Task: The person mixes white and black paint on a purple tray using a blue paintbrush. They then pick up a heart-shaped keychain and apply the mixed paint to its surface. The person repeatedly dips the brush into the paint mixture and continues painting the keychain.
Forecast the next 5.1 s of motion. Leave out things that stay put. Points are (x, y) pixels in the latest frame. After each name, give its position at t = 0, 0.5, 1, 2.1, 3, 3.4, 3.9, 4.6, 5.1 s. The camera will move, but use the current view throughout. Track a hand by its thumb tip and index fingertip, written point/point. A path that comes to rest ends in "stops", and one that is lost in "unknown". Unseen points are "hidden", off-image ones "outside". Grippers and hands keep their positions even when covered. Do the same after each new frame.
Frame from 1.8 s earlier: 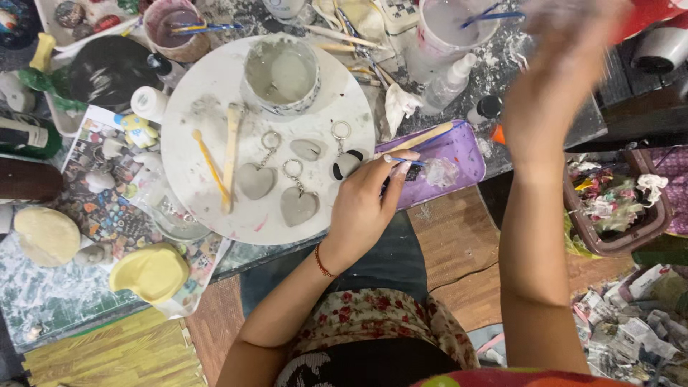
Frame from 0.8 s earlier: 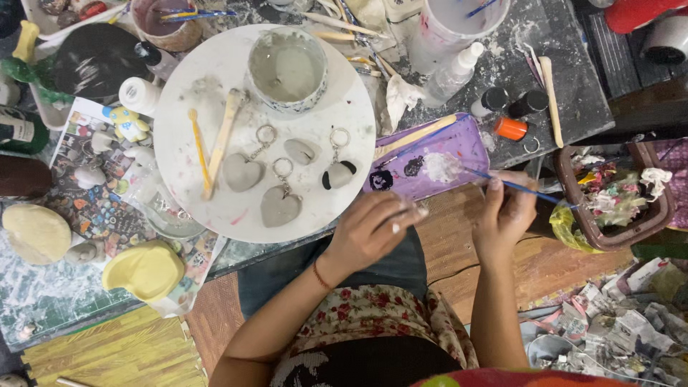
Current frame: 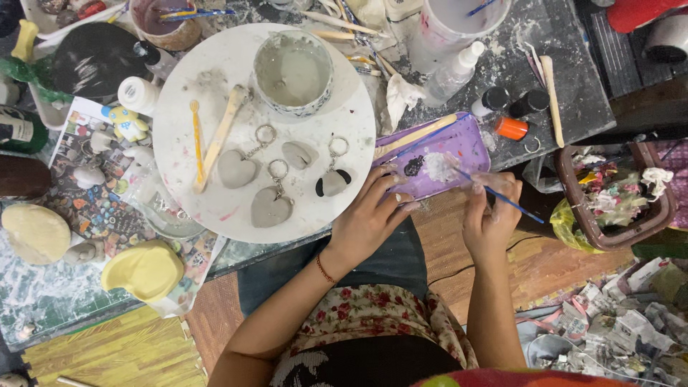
blue paintbrush: (497, 195) (498, 201) (489, 202) (487, 199) (481, 207) (475, 208) (483, 207) (491, 205) (495, 205)
right hand: (479, 183)/(479, 180) (481, 187)/(478, 186) (473, 186)/(471, 187) (474, 188)/(472, 187) (467, 195)/(466, 192) (460, 196)/(462, 193) (471, 194)/(469, 188) (477, 193)/(479, 192) (480, 192)/(484, 191)

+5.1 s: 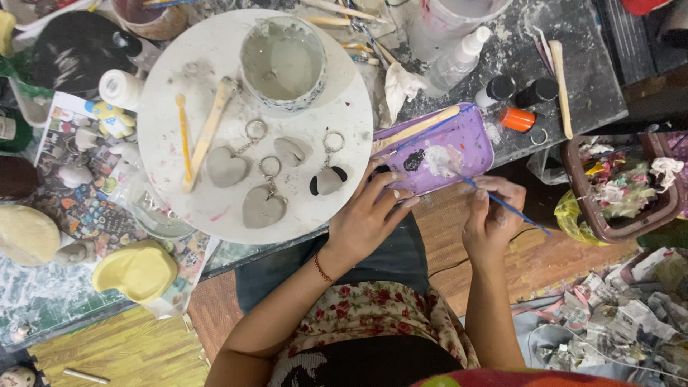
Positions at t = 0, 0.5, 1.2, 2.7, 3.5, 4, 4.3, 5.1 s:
blue paintbrush: (499, 200) (497, 200) (499, 200) (498, 193) (487, 195) (486, 197) (487, 193) (493, 195)
left hand: (410, 206)/(403, 194) (415, 205)/(404, 169) stops
right hand: (483, 187)/(487, 186) (482, 184)/(489, 185) (481, 183)/(491, 186) (480, 178)/(488, 180) (470, 181)/(480, 182) (469, 185)/(476, 185) (470, 180)/(479, 182) (476, 177)/(482, 177)

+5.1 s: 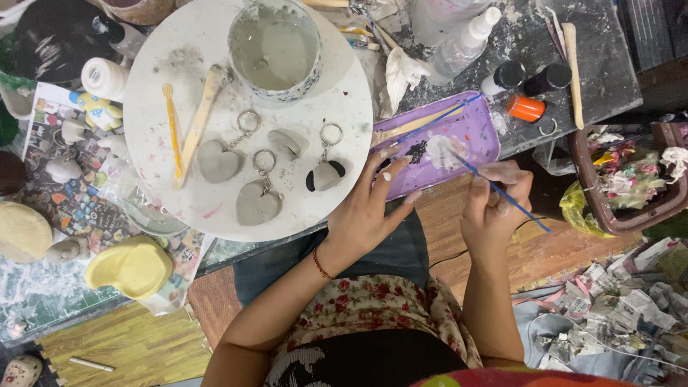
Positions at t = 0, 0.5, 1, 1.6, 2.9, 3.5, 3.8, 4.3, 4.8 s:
blue paintbrush: (499, 191) (502, 195) (496, 196) (503, 205) (510, 175) (527, 174) (522, 180) (517, 162) (496, 155)
left hand: (414, 199)/(402, 159) (414, 198)/(401, 158) (416, 196)/(403, 158) (415, 195)/(402, 158) (414, 197)/(402, 159) (414, 197)/(402, 160) (414, 198)/(401, 159) (423, 208)/(419, 173) (428, 213)/(441, 185)
right hand: (482, 171)/(488, 172) (484, 173)/(490, 176) (478, 178)/(483, 179) (485, 185)/(494, 189) (496, 164)/(508, 167) (516, 160)/(523, 168) (500, 163)/(511, 170) (504, 154)/(514, 155) (491, 190)/(492, 191)

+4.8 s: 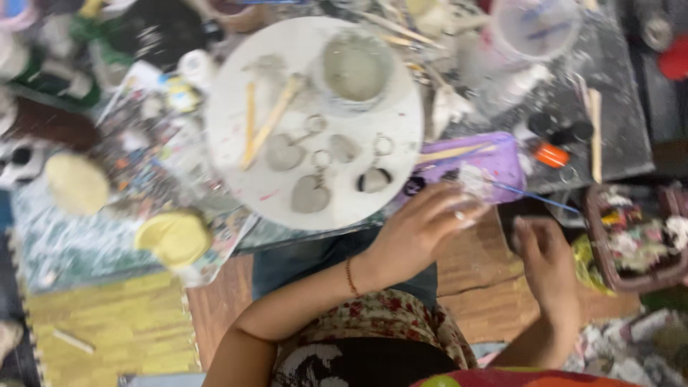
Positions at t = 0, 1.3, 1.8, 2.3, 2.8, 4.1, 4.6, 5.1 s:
small white paint bottle: (198, 69) (196, 67) (280, 134) (425, 192) (387, 210) (181, 115) (188, 111) (193, 110)
white bottle cap: (192, 65) (184, 46) (314, 131) (448, 184) (409, 220) hidden hidden (383, 86)
left hand: (466, 232)/(483, 207) (170, 97)/(122, 48) (274, 185)/(237, 112) (426, 232)/(411, 184) (386, 254)/(407, 217) (194, 136)/(148, 96) (201, 132)/(161, 94) (207, 133)/(166, 90)
right hand: (520, 225)/(520, 227) (194, 72)/(181, 27) (281, 173)/(271, 122) (429, 219)/(438, 177) (424, 236)/(403, 210) outside outside outside

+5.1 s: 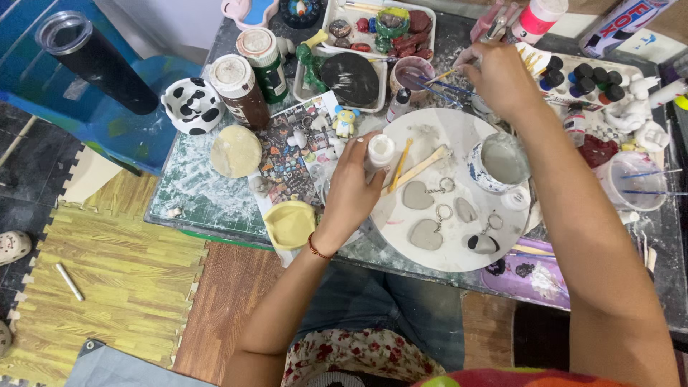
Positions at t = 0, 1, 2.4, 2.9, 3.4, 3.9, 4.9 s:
small white paint bottle: (380, 153) (385, 158) (389, 165) stops
yellow paintbrush: (449, 73) (495, 79) (520, 261) (516, 247) (540, 270) (569, 288) (551, 297)
crumpled white tissue: (542, 223) (542, 223) (542, 223) (542, 223) (567, 295) (550, 299) (663, 309)
left hand: (382, 172)/(379, 134) (386, 180)/(373, 135) (509, 304)/(522, 287) (496, 276)/(510, 279) (505, 290)/(510, 296) (517, 312)/(511, 327) (519, 311)/(515, 331)
right hand: (461, 70)/(462, 64) (543, 93)/(536, 94) (513, 305)/(523, 303) (538, 237)/(558, 221) (584, 294)/(593, 283) (592, 340)/(561, 276) (678, 305)/outside

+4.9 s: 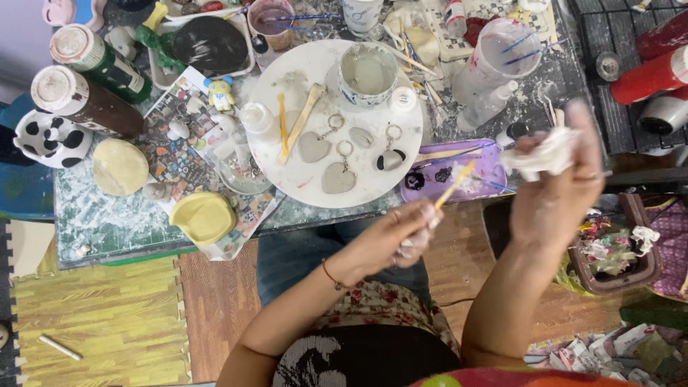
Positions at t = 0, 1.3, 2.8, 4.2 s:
small white paint bottle: (257, 120) (257, 120) (365, 177) (383, 194)
yellow paintbrush: (454, 186) (429, 167) (420, 225) (488, 214)
crumpled white tissue: (541, 155) (429, 92) stops
left hand: (432, 212)/(434, 231) (419, 202)/(434, 210) (362, 191)/(355, 164) (382, 211)/(372, 179)
right hand: (554, 146)/(567, 117) (456, 151)/(464, 130) (431, 235)/(441, 225) (513, 219)/(502, 227)

